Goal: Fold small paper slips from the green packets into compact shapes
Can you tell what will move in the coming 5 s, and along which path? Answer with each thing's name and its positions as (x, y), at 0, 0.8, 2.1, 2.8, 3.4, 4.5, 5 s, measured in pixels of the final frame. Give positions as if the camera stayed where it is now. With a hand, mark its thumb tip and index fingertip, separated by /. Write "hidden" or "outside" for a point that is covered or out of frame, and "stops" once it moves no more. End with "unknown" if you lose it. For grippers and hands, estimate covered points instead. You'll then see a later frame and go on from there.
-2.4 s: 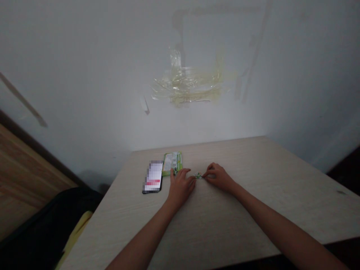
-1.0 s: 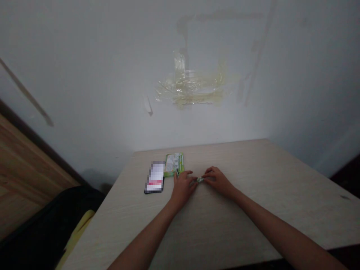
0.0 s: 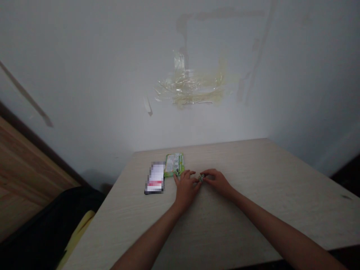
right hand: (204, 179)/(201, 174) (205, 177)/(202, 173) (205, 182)/(203, 180) (205, 182)/(204, 181) (205, 182)/(202, 180) stops

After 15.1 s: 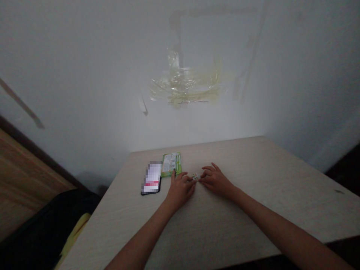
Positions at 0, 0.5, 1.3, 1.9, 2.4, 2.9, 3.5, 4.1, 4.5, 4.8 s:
right hand: (203, 183)/(199, 182) (203, 178)/(199, 179) (203, 178)/(199, 178) (202, 179)/(199, 177) (201, 179)/(199, 178) (201, 179)/(198, 177) (201, 180)/(197, 175) (201, 181)/(197, 178) stops

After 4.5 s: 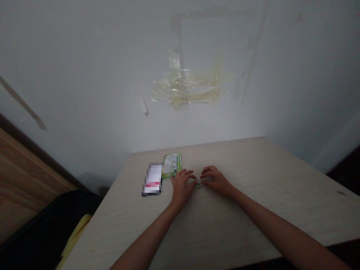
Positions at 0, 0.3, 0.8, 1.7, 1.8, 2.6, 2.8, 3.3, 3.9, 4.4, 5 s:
small green and white patterned paper slip: (199, 183) (198, 184) (199, 183) (199, 183) (200, 183) (198, 179) stops
left hand: (195, 181)/(196, 179) (195, 180)/(195, 179) (196, 180)/(196, 181) (196, 180)/(195, 180) (196, 180)/(195, 180) (192, 178)/(191, 177) (190, 177)/(190, 177) stops
right hand: (202, 182)/(200, 179) (201, 182)/(200, 180) (201, 179)/(201, 179) (201, 178)/(201, 178) (201, 178)/(201, 177) (205, 173)/(205, 174) (205, 173)/(206, 173) (205, 172)/(206, 174) (206, 172)/(207, 172) (207, 171)/(207, 172) (205, 174)/(203, 171)

